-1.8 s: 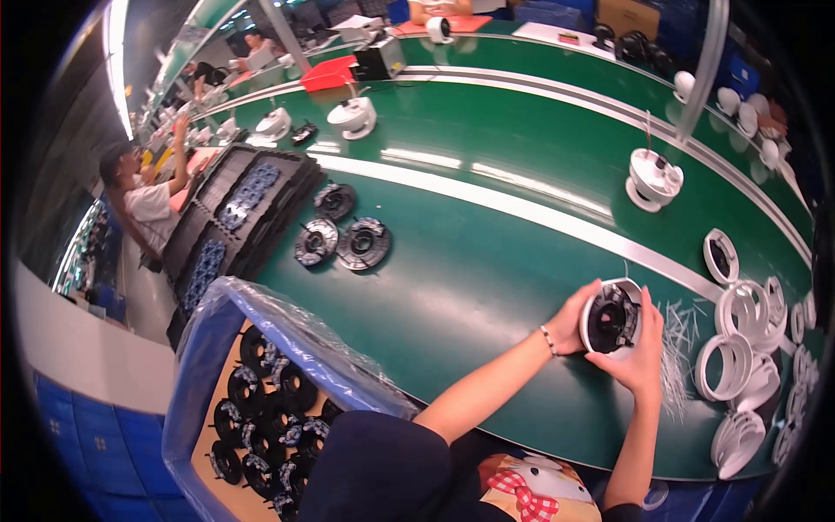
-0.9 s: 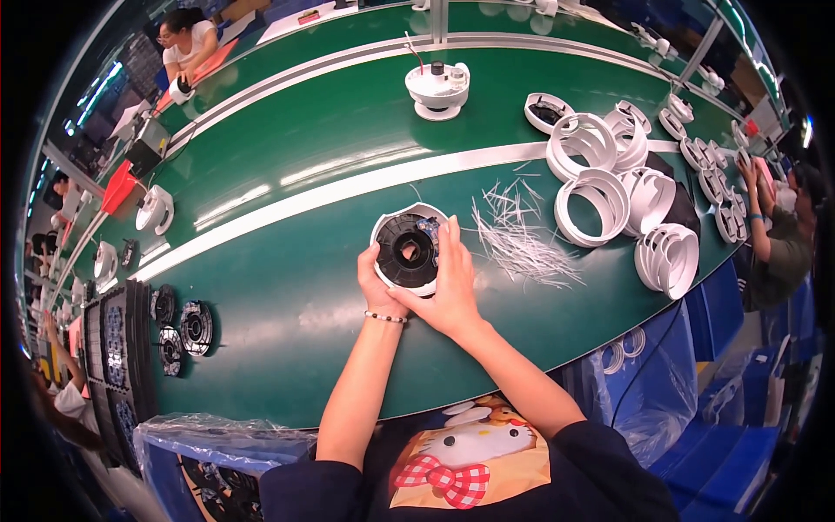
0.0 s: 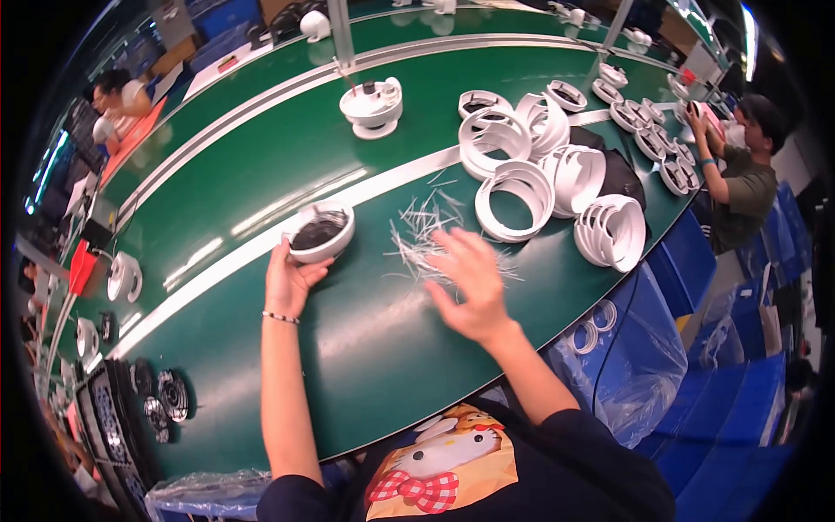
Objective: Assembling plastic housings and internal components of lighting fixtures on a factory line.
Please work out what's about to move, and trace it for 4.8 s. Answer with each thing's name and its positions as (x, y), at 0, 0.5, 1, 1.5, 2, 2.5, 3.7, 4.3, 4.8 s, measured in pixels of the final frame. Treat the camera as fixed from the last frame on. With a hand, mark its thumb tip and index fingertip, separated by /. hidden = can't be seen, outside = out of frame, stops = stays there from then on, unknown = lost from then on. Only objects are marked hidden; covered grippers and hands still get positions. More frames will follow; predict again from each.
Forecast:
white plastic housing ring: (320, 232) (480, 89) stops
black disc with circuit board: (317, 232) (480, 89) stops
white plastic housing ring: (513, 201) (521, 208) (417, 295) (371, 355) (365, 363) (375, 225) (340, 264) (327, 276) (333, 280)
black disc with circuit board: (174, 394) (174, 394) (172, 398) (230, 337) (291, 297) (357, 234) (336, 284) (315, 279) (328, 281)
left hand: (282, 237)/(301, 236) (290, 183)/(283, 192) (177, 389)/(169, 358) (243, 331)/(219, 290) (287, 284)/(285, 282) (346, 237)/(346, 222) (322, 267)/(354, 250) (313, 266)/(347, 246) (306, 266)/(366, 246)
right hand: (433, 285)/(434, 259) (545, 244)/(538, 241) (466, 340)/(453, 334) (429, 384)/(412, 359) (395, 398)/(354, 331) (362, 262)/(411, 194) (379, 314)/(362, 221) (355, 324)/(375, 224) (368, 323)/(374, 227)

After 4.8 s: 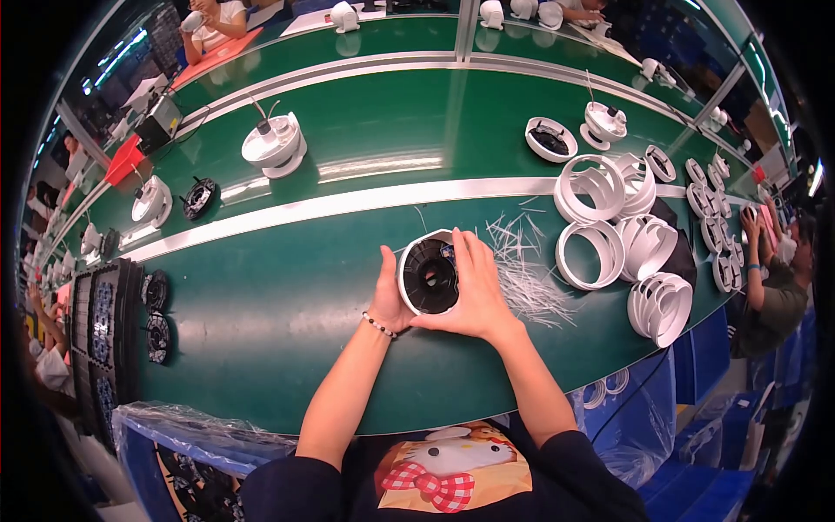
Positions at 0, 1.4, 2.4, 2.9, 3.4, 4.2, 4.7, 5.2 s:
white plastic housing ring: (432, 274) (484, 145) stops
black disc with circuit board: (432, 275) (484, 145) stops
white plastic housing ring: (590, 253) (593, 258) (445, 336) (444, 341) (386, 277) (361, 294) (350, 295) (362, 190)
black disc with circuit board: (200, 198) (200, 198) (334, 259) (338, 264) (367, 285) (337, 306) (333, 306) (360, 191)
left hand: (380, 241)/(444, 242) (290, 159)/(282, 145) (376, 268)/(351, 258) (342, 233)/(332, 221) (368, 269)/(379, 255) (333, 262)/(379, 249) (338, 279)/(370, 258) (340, 184)/(349, 179)
right hand: (421, 317)/(462, 228) (578, 284)/(585, 282) (422, 380)/(425, 367) (429, 374)/(453, 289) (378, 313)/(428, 221) (361, 332)/(389, 249) (353, 328)/(383, 246) (354, 305)/(397, 245)

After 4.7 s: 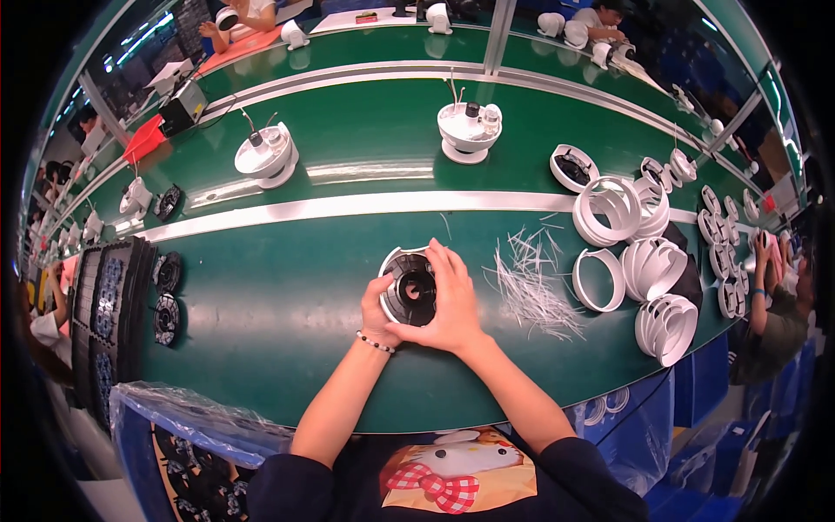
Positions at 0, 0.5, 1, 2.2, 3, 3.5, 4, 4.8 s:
white plastic housing ring: (412, 286) (418, 191) (499, 184) stops
black disc with circuit board: (411, 290) (420, 191) (499, 184) stops
black disc with circuit board: hidden hidden hidden (276, 465) (262, 466) (223, 483) (249, 276) (261, 248)
black disc with circuit board: hidden hidden hidden (280, 509) (277, 510) outside (239, 332) (249, 311)
black disc with circuit board: hidden hidden hidden outside outside outside (216, 326) (208, 334)
left hand: (387, 273)/(417, 257) (383, 185)/(390, 181) (302, 143)/(301, 135) (195, 483)/(197, 484) (259, 478)/(259, 468) (218, 492)/(219, 503) (238, 281)/(226, 283) (175, 289)/(173, 299)
right hand: (395, 323)/(435, 245) (399, 300)/(452, 245) (423, 291)/(450, 238) (437, 293)/(438, 254) (427, 301)/(425, 267) (429, 311)/(429, 276) stops

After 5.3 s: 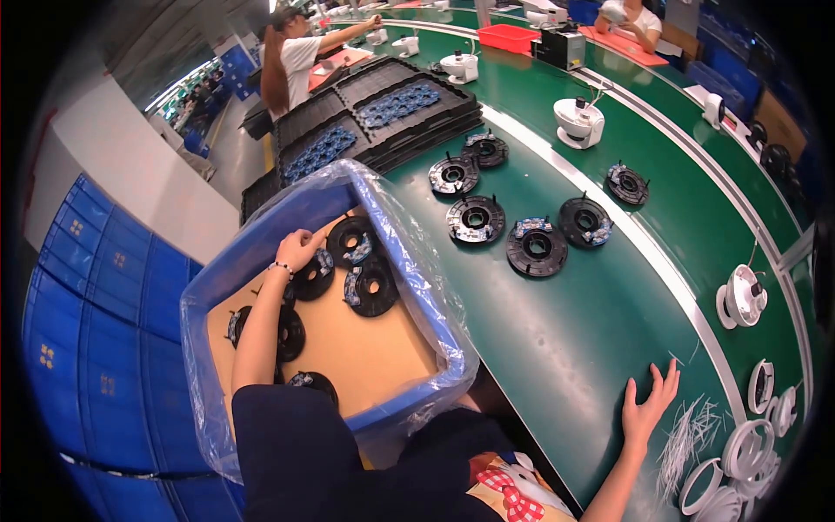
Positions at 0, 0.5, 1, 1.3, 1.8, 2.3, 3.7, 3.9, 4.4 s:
black disc with circuit board: (352, 241) (361, 253) (324, 238) (380, 105) (532, 156) (534, 166) stops
black disc with circuit board: (311, 271) (312, 294) (294, 292) (352, 176) (519, 191) (512, 201) stops
black disc with circuit board: (370, 288) (370, 288) (370, 288) (370, 288) (370, 288) (370, 288) (289, 273) (292, 275) (270, 300)
black disc with circuit board: hidden hidden hidden hidden hidden hidden hidden (275, 305) (252, 331)
left hand: (322, 234)/(309, 239) (348, 239)/(328, 248) (300, 230)/(297, 235) (335, 104)/(336, 100) (513, 148)/(498, 154) (522, 155)/(501, 158) (285, 263)/(275, 272) (284, 263)/(271, 277) (261, 285)/(259, 300)

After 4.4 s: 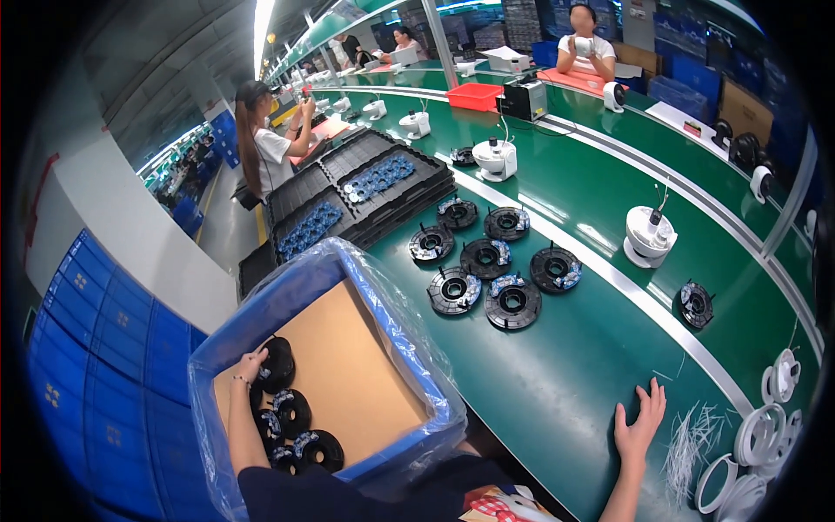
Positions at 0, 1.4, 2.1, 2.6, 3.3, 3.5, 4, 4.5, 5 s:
black disc with circuit board: (274, 363) (401, 233) (446, 321) (493, 348) stops
black disc with circuit board: (258, 391) (397, 260) stops
black disc with circuit board: (694, 304) (694, 304) (694, 304) (743, 352) (582, 320) (573, 323) stops
black disc with circuit board: (290, 412) (290, 412) (290, 412) (290, 412) (290, 412) (290, 412) (297, 403) (281, 362) (648, 308)
black disc with circuit board: hidden hidden hidden hidden (252, 394) (252, 394) (261, 391) (215, 367) (542, 348)
black disc with circuit board: hidden hidden hidden hidden (273, 426) (273, 426) (286, 425) (243, 409) (482, 395)
left hand: (265, 349)/(264, 362) (398, 223)/(397, 225) (442, 315)/(443, 301) (494, 312)/(495, 298) (252, 346)/(244, 335) (233, 401)/(233, 415) (261, 407)/(265, 418) (216, 386)/(223, 384) (507, 329)/(500, 314)
right hand: (623, 411)/(639, 392) (629, 409)/(646, 390) (649, 387)/(669, 374) (729, 363)/(735, 360) (585, 352)/(581, 336) (490, 345)/(467, 314) (295, 402)/(322, 391) (286, 359)/(291, 350) (656, 306)/(661, 303)

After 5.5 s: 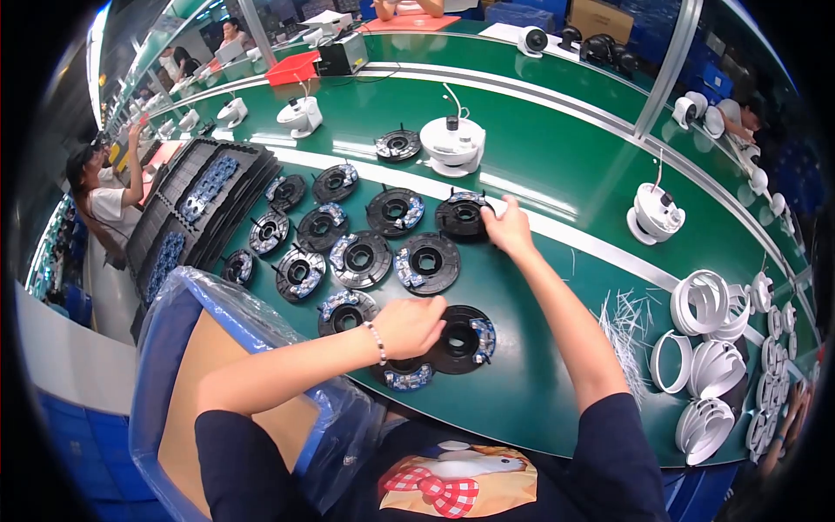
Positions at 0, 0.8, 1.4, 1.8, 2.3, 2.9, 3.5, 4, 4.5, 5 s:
black disc with circuit board: (459, 339) (487, 323) stops
black disc with circuit board: (266, 482) (266, 482) (266, 482) (257, 483) (196, 455) (473, 242) (558, 279) (529, 264) stops
black disc with circuit board: (244, 507) (244, 507) (244, 507) (255, 516) (216, 491) (271, 280) (247, 297) (264, 289) stops
black disc with circuit board: (398, 145) (398, 145) (398, 145) (398, 145) (398, 145) (398, 145) (398, 145) (398, 145) (512, 179) hidden
left hand: (441, 325)/(434, 310) (242, 333)/(229, 315) (254, 467)/(248, 471) (253, 474)/(239, 475) (177, 446)/(166, 436) (341, 223)/(327, 210) (283, 280)/(270, 281) (273, 283)/(272, 279) (173, 425)/(173, 423) (179, 445)/(170, 446)
right hand: (484, 210)/(507, 195) (537, 200)/(572, 161) (400, 172)/(418, 103) (571, 197)/(607, 147) (598, 242)/(629, 186) (505, 235)/(494, 214) (570, 278)/(568, 267) (522, 220)/(535, 207) (548, 181)/(548, 168) (582, 378)/(582, 353)

